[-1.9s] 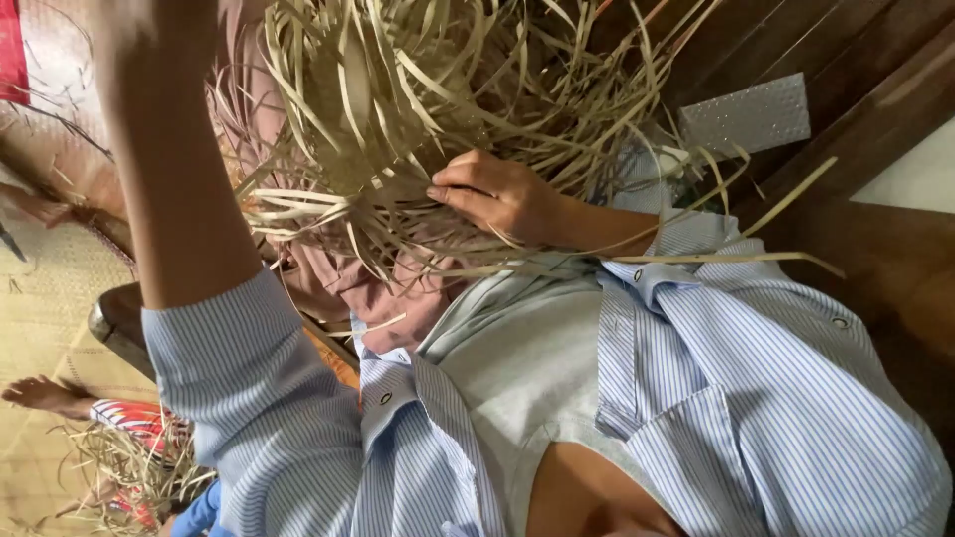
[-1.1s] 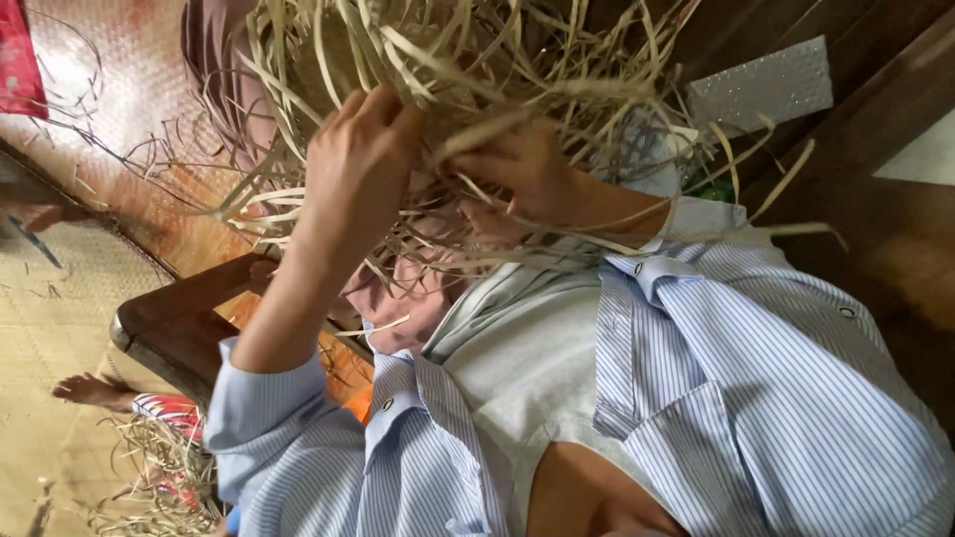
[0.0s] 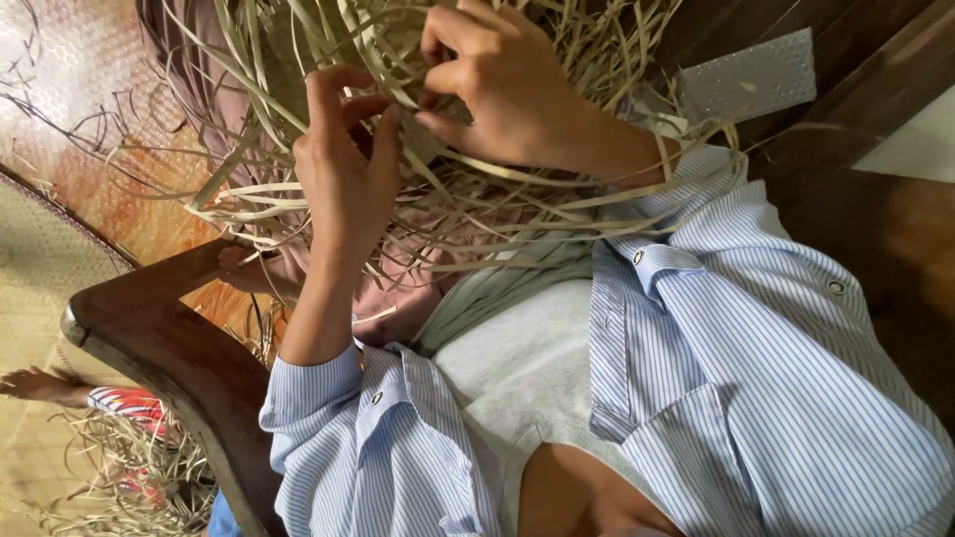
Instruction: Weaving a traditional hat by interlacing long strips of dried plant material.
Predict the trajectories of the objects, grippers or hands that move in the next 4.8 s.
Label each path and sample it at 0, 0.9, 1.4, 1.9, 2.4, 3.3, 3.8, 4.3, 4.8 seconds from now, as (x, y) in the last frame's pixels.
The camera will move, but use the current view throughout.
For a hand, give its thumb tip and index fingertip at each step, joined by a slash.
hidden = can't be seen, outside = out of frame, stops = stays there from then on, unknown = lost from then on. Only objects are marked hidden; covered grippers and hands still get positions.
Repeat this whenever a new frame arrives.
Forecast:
partly woven straw hat with loose strips: (380, 75) (386, 65) (381, 65) (381, 61) (351, 85) (347, 73) (268, 131) (341, 94) (311, 99)
left hand: (387, 105)/(369, 88) (413, 117)/(390, 71) (412, 126)/(398, 99) (425, 121)/(414, 93) (168, 265)/(182, 262) (287, 256)/(203, 230) (39, 351)/outside (61, 506)/(48, 455) (302, 154)/(272, 124)
right hand: (412, 128)/(440, 94) (416, 126)/(454, 88) (432, 111)/(443, 107) (425, 90)/(442, 82) (433, 105)/(437, 95) (448, 94)/(466, 33) (358, 136)/(309, 70) (417, 128)/(361, 58) (414, 113)/(369, 80)

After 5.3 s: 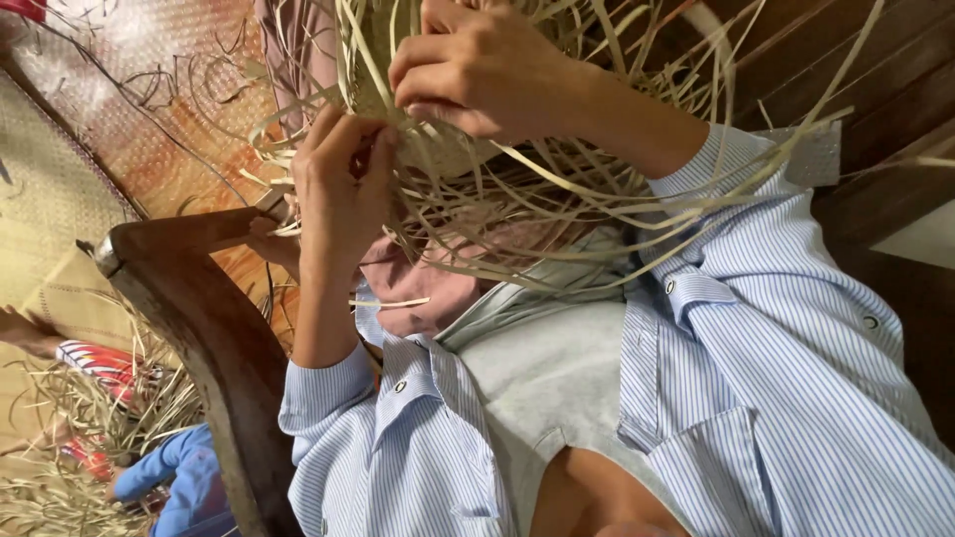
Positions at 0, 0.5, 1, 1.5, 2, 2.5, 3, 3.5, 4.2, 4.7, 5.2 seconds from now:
partly woven straw hat with loose strips: (425, 82) (421, 88) (426, 92) (436, 101) (441, 103) (442, 95) (452, 88) (457, 83) stops
left hand: (389, 127)/(391, 135) (398, 139)/(400, 164) (405, 151)/(413, 164) (427, 169)/(428, 179) (441, 170)/(444, 169) (449, 162)/(449, 173) (456, 150)/(465, 154) (463, 152)/(472, 149) (460, 162)/(473, 155) (470, 157)/(484, 150) (460, 164)/(480, 153)
right hand: (408, 113)/(406, 99) (395, 123)/(407, 112) (404, 131)/(411, 112) (441, 164)/(449, 172) (454, 166)/(447, 165) (458, 135)/(449, 130) (474, 169)/(483, 157) (499, 153)/(489, 145) (503, 150)/(485, 142) (481, 134)/(498, 77) (494, 176)/(507, 155)

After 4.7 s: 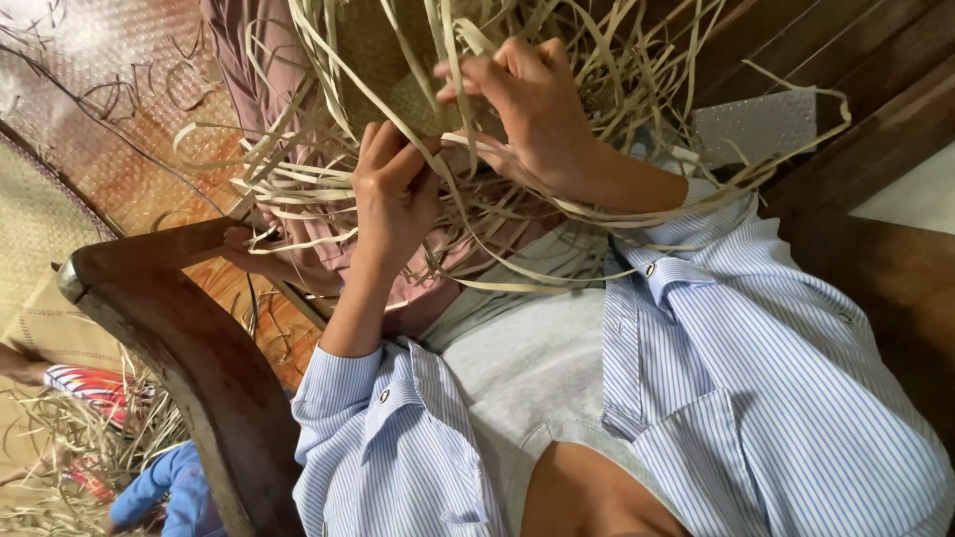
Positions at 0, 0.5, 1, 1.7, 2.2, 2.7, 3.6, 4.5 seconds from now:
partly woven straw hat with loose strips: (406, 78) (409, 75) (409, 71) (410, 72) (417, 70) (414, 75) (415, 71) (429, 66)
left hand: (431, 156)/(444, 148) (422, 163)/(441, 151) (426, 161)/(445, 148) (454, 160)/(455, 150) (442, 164)/(459, 152) (430, 177)/(434, 178) (435, 176)/(457, 145) (445, 165)/(454, 141)
right hand: (441, 130)/(451, 70) (459, 173)/(468, 152) (460, 158)/(461, 132) (450, 126)/(460, 122) (454, 156)/(475, 96) (460, 171)/(470, 156) (456, 144)/(440, 127) (464, 163)/(460, 147)

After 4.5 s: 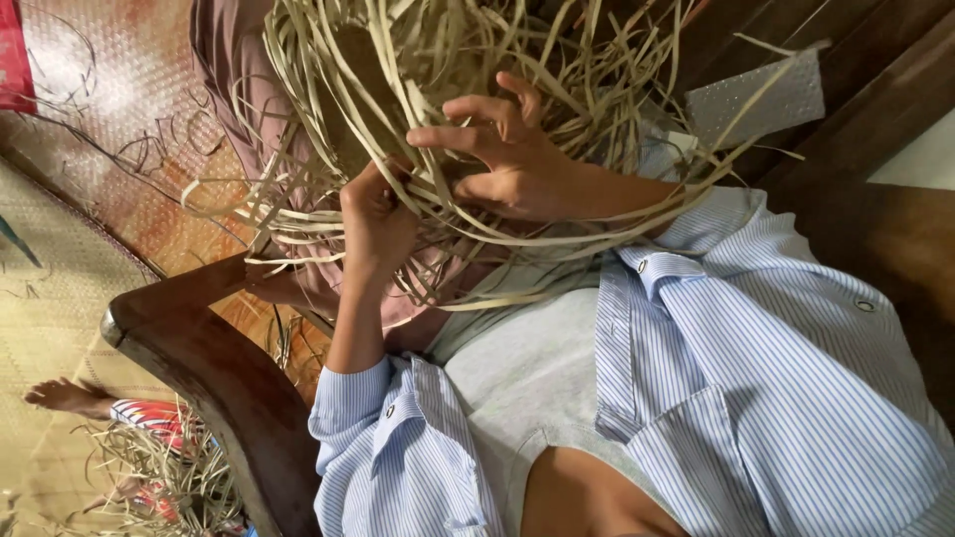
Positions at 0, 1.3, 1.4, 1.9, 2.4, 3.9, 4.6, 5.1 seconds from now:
partly woven straw hat with loose strips: (395, 97) (383, 106) (377, 107) (382, 104) (385, 101) (385, 82) (372, 95) (357, 103)
left hand: (424, 187)/(428, 164) (436, 194)/(453, 148) (439, 174)/(438, 166) (432, 181)/(450, 154) (421, 186)/(446, 156) (425, 175)/(418, 165) (420, 169)/(415, 151) (382, 162)/(399, 153)
right hand: (442, 183)/(434, 169) (437, 138)/(449, 108) (426, 156)/(454, 107) (434, 150)/(454, 114) (449, 134)/(471, 109) (438, 185)/(452, 138) (454, 143)/(449, 74) (677, 40)/outside

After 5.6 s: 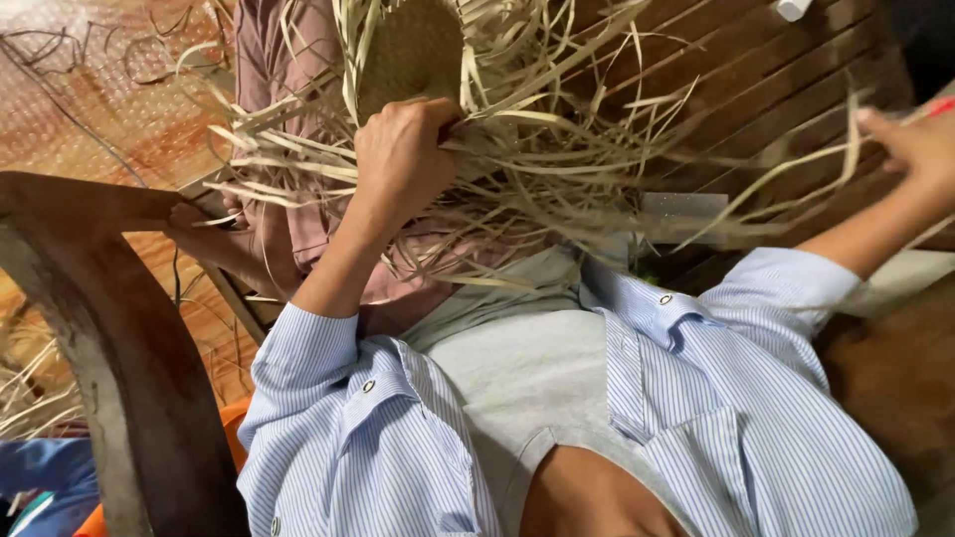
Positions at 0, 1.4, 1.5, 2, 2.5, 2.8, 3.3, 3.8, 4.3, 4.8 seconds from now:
partly woven straw hat with loose strips: (425, 75) (504, 74) (504, 74) (522, 62) (484, 77) (454, 82) (469, 78) (469, 82) stops
right hand: (856, 110)/(893, 142) (537, 195)/(555, 174) (555, 152)/(580, 137) (572, 179)/(564, 160) (448, 140)/(426, 118) (434, 126)/(448, 124) (444, 143)/(437, 129) (455, 138)/(443, 135) (444, 127)/(439, 125) (420, 97)/(449, 91)

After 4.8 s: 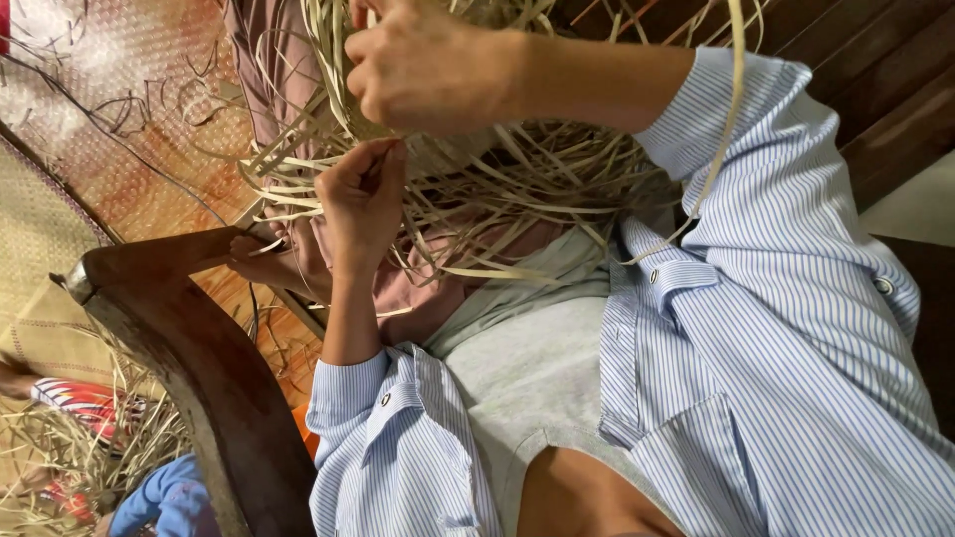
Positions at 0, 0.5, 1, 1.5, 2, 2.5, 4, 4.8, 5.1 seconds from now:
partly woven straw hat with loose strips: (421, 90) (419, 82) (418, 81) (422, 84) (421, 81) (422, 70) (436, 66) (424, 72) (426, 65)
left hand: (401, 151)/(407, 150) (415, 137)/(418, 141) (393, 130)/(401, 132) (428, 150)/(429, 155) (437, 153)/(437, 158) (445, 149)/(441, 142) (440, 136)/(441, 140) (439, 144)/(437, 159) (434, 147)/(448, 135)
right hand: (381, 112)/(410, 98) (434, 148)/(456, 167) (622, 136)/(620, 144) (473, 162)/(465, 154) (452, 159)/(445, 152) (443, 129)/(449, 119) (445, 125)/(447, 111) (463, 137)/(461, 131) (461, 127)/(443, 115)

